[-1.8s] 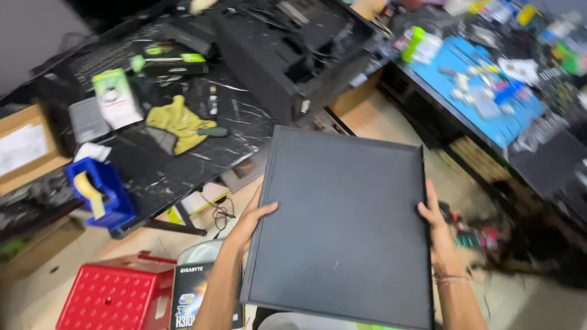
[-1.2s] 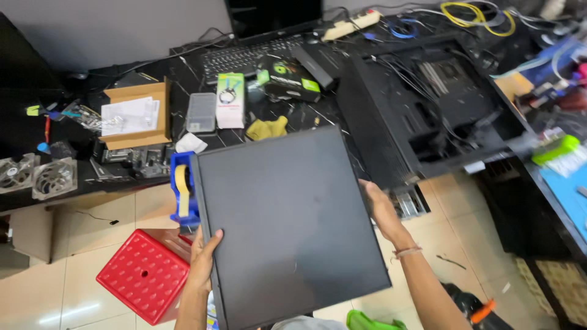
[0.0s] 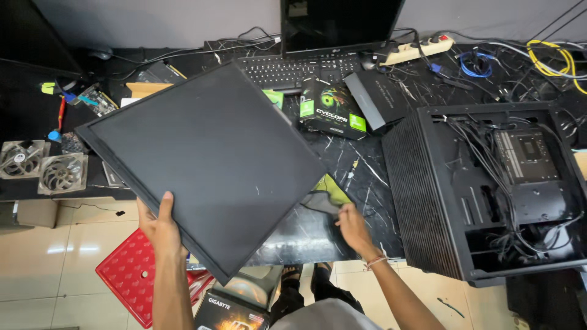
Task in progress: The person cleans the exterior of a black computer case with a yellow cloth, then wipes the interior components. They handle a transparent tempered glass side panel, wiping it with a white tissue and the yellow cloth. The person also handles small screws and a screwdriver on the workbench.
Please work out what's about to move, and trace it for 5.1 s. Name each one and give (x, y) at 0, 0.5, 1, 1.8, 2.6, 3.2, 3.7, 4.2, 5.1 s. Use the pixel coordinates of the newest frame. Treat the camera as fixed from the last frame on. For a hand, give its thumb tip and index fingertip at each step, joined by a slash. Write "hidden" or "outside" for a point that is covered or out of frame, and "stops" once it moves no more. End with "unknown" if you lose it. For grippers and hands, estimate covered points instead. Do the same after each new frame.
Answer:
black computer case side panel: (207, 167) (224, 172) (220, 173) (238, 174) (331, 215) (349, 270) outside outside outside
yellow and gray cloth: (327, 194) (351, 183) (368, 161) (382, 149) (313, 201) (402, 204) (358, 235) outside outside
left hand: (172, 195)/(151, 185) (192, 200)/(174, 190) (188, 202)/(165, 191) (194, 200)/(184, 193) (259, 227)/(261, 212) (291, 278)/(292, 280) outside outside outside
right hand: (341, 218)/(340, 220) (362, 179)/(371, 186) (395, 132)/(400, 145) (405, 125)/(380, 137) (278, 242)/(268, 205) (414, 210)/(435, 186) (397, 325)/(410, 286) outside outside

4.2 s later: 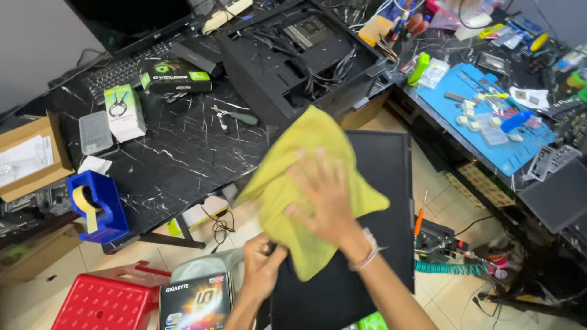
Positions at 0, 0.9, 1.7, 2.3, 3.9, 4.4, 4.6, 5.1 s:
black computer case side panel: (341, 234) (366, 179) (439, 226) (420, 248) (424, 226) (431, 256) (415, 257) (446, 248)
yellow and gray cloth: (310, 191) (408, 221) (488, 290) (492, 240) (514, 271) outside (517, 322) (426, 212)
left hand: (287, 250)/(286, 256) (316, 181)/(320, 200) (426, 243)/(428, 216) (376, 204)/(364, 214) (404, 275)/(422, 251) (371, 195)/(342, 181) (357, 189)/(358, 197) (398, 187)/(399, 207)
right hand: (287, 214)/(288, 173) (401, 208)/(419, 201) (483, 240)/(493, 258) (438, 257)/(448, 244) (498, 243)/(528, 241) (498, 314)/(499, 314) (509, 303)/(506, 314) (390, 225)/(407, 204)

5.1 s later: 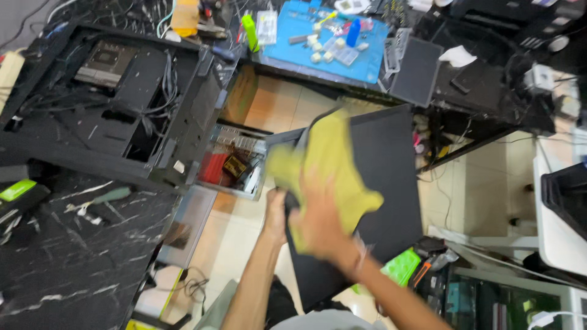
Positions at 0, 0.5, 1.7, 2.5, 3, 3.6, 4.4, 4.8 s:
black computer case side panel: (353, 202) (332, 167) (309, 155) (244, 177) (139, 101) (81, 13) outside (113, 59)
yellow and gray cloth: (323, 179) (310, 196) (323, 210) (289, 126) (196, 97) outside outside outside
left hand: (285, 176)/(299, 190) (274, 179)/(279, 170) (241, 185)/(262, 173) (201, 174)/(210, 198) (2, 101)/(51, 87) outside (8, 50)/outside (62, 102)/(47, 115)
right hand: (302, 211)/(304, 183) (291, 232)/(303, 201) (348, 202)/(367, 196) (285, 130)/(310, 121) (258, 144)/(268, 136) outside outside outside

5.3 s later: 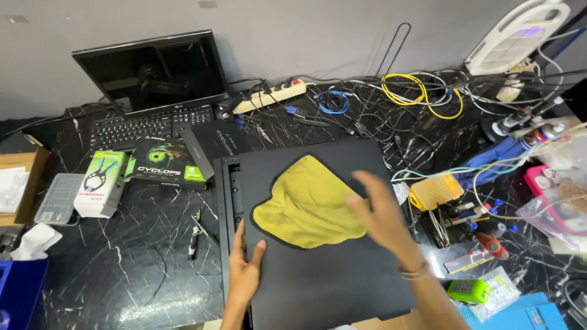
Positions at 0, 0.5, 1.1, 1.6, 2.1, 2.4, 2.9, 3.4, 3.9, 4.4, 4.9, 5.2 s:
black computer case side panel: (326, 234) (325, 237) (313, 231) (313, 228) (310, 226) (318, 228) (311, 229) (312, 224) stops
left hand: (263, 246)/(244, 224) (267, 250)/(243, 226) (266, 248)/(241, 220) (237, 238)/(228, 215) (289, 239)/(261, 212) (299, 245)/(272, 214) (294, 240)/(262, 211) (265, 175)/(247, 156) (243, 170)/(217, 159) (240, 197)/(209, 176) (245, 198)/(211, 177) (248, 228)/(212, 203)
right hand: (354, 207)/(360, 181) (390, 221)/(394, 199) (382, 219)/(385, 199) (389, 210)/(387, 193) (376, 210)/(384, 191) (381, 214)/(391, 196) (373, 204)/(384, 192) (334, 153)/(341, 136) (332, 157)/(351, 134) (351, 166)/(362, 142) (350, 167)/(362, 147) (356, 171)/(361, 157)

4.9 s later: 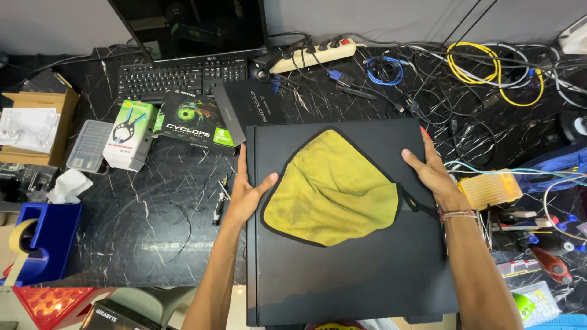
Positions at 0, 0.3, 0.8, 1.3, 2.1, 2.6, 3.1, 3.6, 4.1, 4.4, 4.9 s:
black computer case side panel: (350, 218) (348, 214) (356, 212) (347, 212) (324, 194) stops
yellow and gray cloth: (330, 191) (330, 191) (330, 191) (330, 191) (339, 207) (425, 233) (424, 212) stops
small black screw: hidden hidden hidden hidden hidden hidden hidden outside outside outside (501, 303)
small black screw: hidden hidden hidden hidden hidden hidden hidden outside outside outside (512, 285)
left hand: (282, 177)/(245, 146) (282, 210)/(244, 175) (280, 230)/(245, 194) (269, 228)/(244, 196) (339, 232)/(337, 196) (438, 264)/(446, 233) outside outside outside outside (501, 286)/(509, 287)
right hand: (404, 154)/(420, 131) (408, 159)/(415, 142) (419, 159)/(416, 146) (409, 158)/(416, 143) (436, 189)/(431, 175) (493, 295)/(464, 269) outside outside outside outside (483, 310)/(486, 302)

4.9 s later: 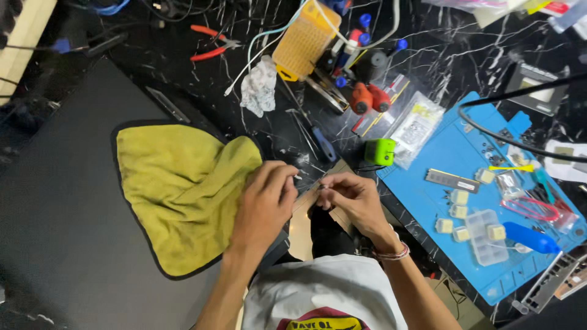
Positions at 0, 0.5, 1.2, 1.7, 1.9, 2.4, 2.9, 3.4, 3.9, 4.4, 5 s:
small black screw: (321, 187) (271, 202) stops
small black screw: (295, 177) hidden hidden (254, 181) stops
left hand: (292, 183)/(301, 177) (250, 174)/(264, 171) (256, 178)/(265, 180) (257, 186)/(257, 176) (259, 186)/(259, 177) stops
right hand: (322, 199)/(321, 189) (281, 216)/(278, 210) (276, 217)/(272, 212) (273, 212)/(277, 216) (270, 209)/(284, 220) (267, 207)/(289, 227) (268, 206)/(296, 229) (272, 212)/(271, 213) (269, 211)/(271, 215) (272, 212)/(275, 216) (275, 200)/(285, 225)

